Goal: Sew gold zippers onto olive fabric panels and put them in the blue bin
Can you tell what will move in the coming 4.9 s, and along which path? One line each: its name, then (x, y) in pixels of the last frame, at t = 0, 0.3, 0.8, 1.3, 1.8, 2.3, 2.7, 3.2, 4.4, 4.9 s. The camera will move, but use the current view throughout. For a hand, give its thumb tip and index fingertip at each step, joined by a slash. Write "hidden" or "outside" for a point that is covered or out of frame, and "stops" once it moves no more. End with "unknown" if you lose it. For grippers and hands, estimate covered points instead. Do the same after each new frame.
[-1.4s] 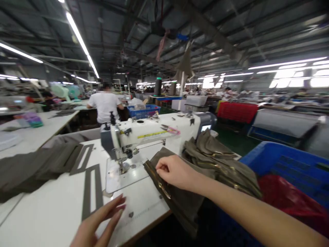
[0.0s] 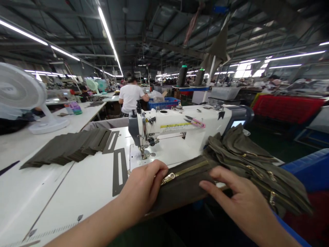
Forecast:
olive fabric panel with gold zipper: (182, 184) (176, 188) (172, 178) (171, 179) (167, 178) (166, 179) (166, 180) (168, 183) (169, 174) (166, 175)
olive slotted zipper facing strip: (120, 171) (120, 171) (120, 171) (120, 171) (120, 171) (127, 199) (128, 204) (146, 196) (142, 186) (150, 188)
left hand: (166, 171)/(168, 177) (146, 177)/(149, 172) (160, 199)/(154, 165) (159, 200)/(152, 163) (156, 197)/(153, 194) (120, 238)/(127, 188) (121, 204)/(127, 183) (134, 175)/(139, 171) (141, 175)/(145, 172) (142, 172)/(147, 169)
right hand: (203, 184)/(207, 186) (166, 155)/(172, 154) (169, 151)/(176, 154) (169, 154)/(169, 149) (160, 173)/(154, 162) (157, 168)/(150, 162) (156, 172)/(150, 163) (155, 178)/(148, 168) (151, 171)/(148, 160) (156, 177)/(146, 166)

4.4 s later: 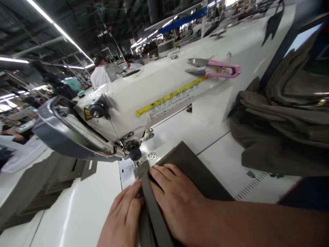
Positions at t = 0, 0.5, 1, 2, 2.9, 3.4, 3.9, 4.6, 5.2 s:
olive fabric panel with gold zipper: (185, 189) (182, 198) (174, 180) (171, 178) (169, 177) (171, 186) (170, 180) (164, 158) (161, 158)
olive slotted zipper facing strip: (152, 209) (163, 211) (160, 193) (161, 195) (157, 188) (150, 184) (153, 182) (148, 166) (142, 164)
left hand: (139, 213)/(145, 199) (138, 210)/(147, 193) (135, 189)/(144, 176) (137, 188)/(145, 177) (136, 180)/(143, 173) (128, 193)/(139, 183) (145, 200)/(145, 190) (133, 177)/(139, 173) (124, 181)/(128, 195)
right hand: (153, 201)/(143, 179) (166, 204)/(143, 190) (158, 185)/(142, 174) (159, 185)/(141, 172) (156, 188)/(140, 174) outside/(149, 241) (157, 243)/(151, 237) (144, 196)/(145, 199) (143, 176)/(141, 170)

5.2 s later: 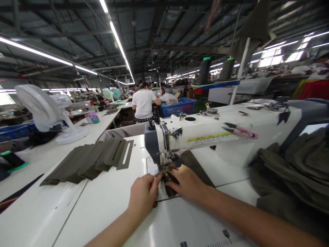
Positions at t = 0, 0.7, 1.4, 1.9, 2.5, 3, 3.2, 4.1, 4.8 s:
olive fabric panel with gold zipper: (188, 174) (189, 173) (189, 171) (189, 173) (188, 171) (188, 169) (187, 166) (183, 163) (182, 164)
left hand: (158, 178)/(156, 191) (170, 194)/(173, 196) (170, 196)/(171, 197) (171, 196)/(171, 196) (169, 199)/(172, 192) (167, 188)/(171, 189) (166, 184)/(170, 184) (164, 177)/(165, 180) (163, 177)/(163, 181)
right hand: (169, 183)/(168, 177) (173, 170)/(173, 171) (173, 168)/(174, 167) unknown

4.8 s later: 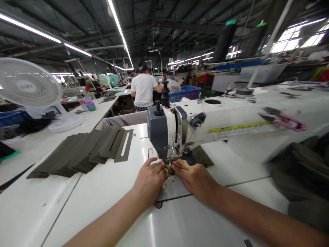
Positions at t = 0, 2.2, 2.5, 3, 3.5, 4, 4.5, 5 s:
olive fabric panel with gold zipper: (191, 158) (199, 188) (201, 185) (198, 183) (207, 191) (204, 189) (204, 189) (203, 185)
olive slotted zipper facing strip: (169, 166) (200, 173) (198, 169) (196, 167) (200, 170) (200, 164) (202, 163) (199, 161)
left hand: (168, 172)/(168, 177) outside/(254, 226) outside/(254, 209) (259, 240)/(259, 207) (166, 179)/(169, 175) (166, 175)/(169, 173) (168, 177)/(171, 174) (167, 172)/(168, 174)

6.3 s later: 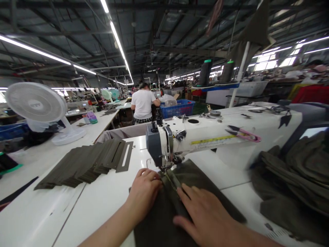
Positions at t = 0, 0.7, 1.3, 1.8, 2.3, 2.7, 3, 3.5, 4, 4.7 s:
olive fabric panel with gold zipper: (177, 199) (174, 214) (189, 210) (197, 191) (204, 209) (203, 211) (205, 212) (204, 209) (202, 204) (193, 198)
olive slotted zipper facing strip: (176, 185) (194, 197) (207, 200) (204, 193) (179, 218) (179, 220) (179, 218) (181, 218) (181, 214) (178, 208)
left hand: (161, 184)/(164, 186) (170, 192)/(173, 184) (170, 180)/(172, 180) (166, 180)/(167, 182) (167, 196)/(172, 193) (166, 198)/(171, 194) (164, 195)/(168, 189) (166, 195)/(173, 186) (164, 194)/(172, 186) (167, 207)/(174, 201)
right hand: (177, 208)/(177, 188) (186, 199)/(188, 213) outside (167, 196)/(166, 183) (187, 167)/(183, 169) (194, 162)/(195, 166) (189, 168)/(190, 169) (178, 186)/(170, 176) (177, 184)/(170, 176) (184, 212)/(179, 206)

